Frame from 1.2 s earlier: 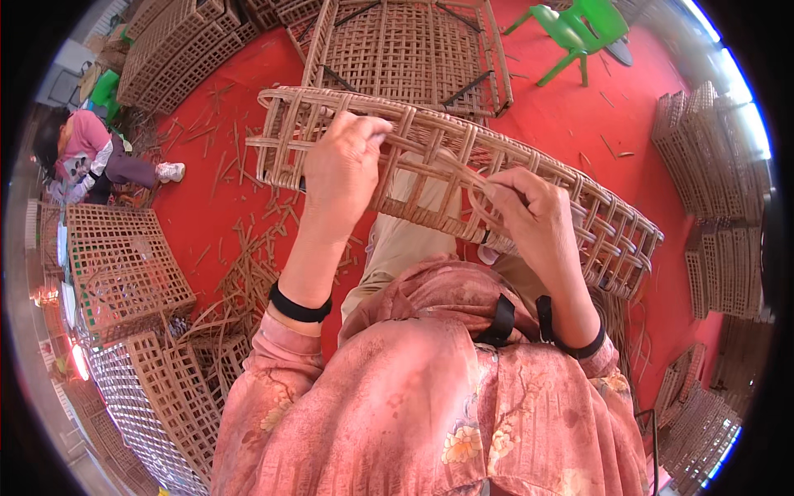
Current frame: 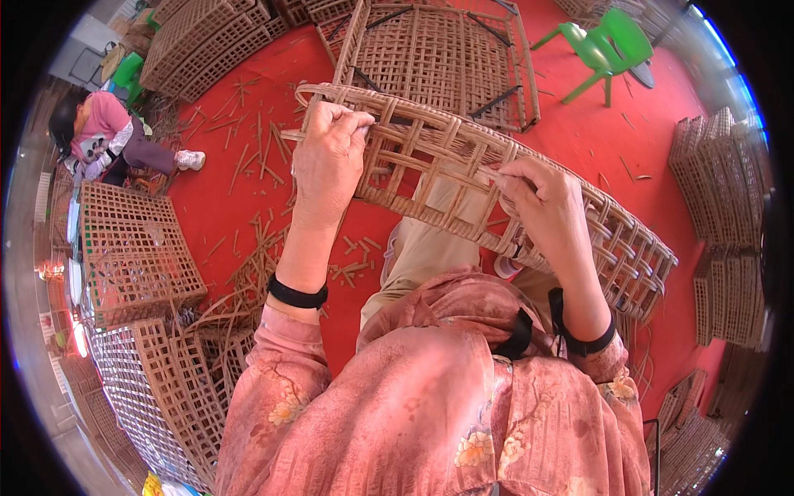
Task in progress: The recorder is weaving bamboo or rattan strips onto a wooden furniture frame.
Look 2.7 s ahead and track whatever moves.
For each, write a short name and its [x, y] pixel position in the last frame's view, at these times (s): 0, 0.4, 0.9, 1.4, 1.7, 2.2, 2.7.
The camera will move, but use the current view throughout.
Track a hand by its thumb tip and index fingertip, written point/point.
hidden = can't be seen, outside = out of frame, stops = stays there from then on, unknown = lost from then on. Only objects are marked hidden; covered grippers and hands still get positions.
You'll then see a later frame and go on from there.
long woven rattan panel frame: [474, 184] [468, 179] [456, 177] [438, 186] [438, 186] [434, 175] [435, 178]
thin flat rattan strip: [434, 150] [422, 143] [389, 132] [190, 85] [226, 78] [359, 120] [350, 116]
left hand: [362, 128]/[366, 123] [343, 126]/[354, 102] [313, 114]/[316, 95] [118, 90]/[109, 84] [171, 74]/[161, 60] [326, 126]/[305, 101] [315, 124]/[304, 100]
right hand: [505, 179]/[504, 176] [493, 171]/[494, 168] [498, 177]/[500, 141] [262, 94]/[272, 51] [284, 103]/[300, 110] [393, 118]/[406, 131] [383, 111]/[404, 125]

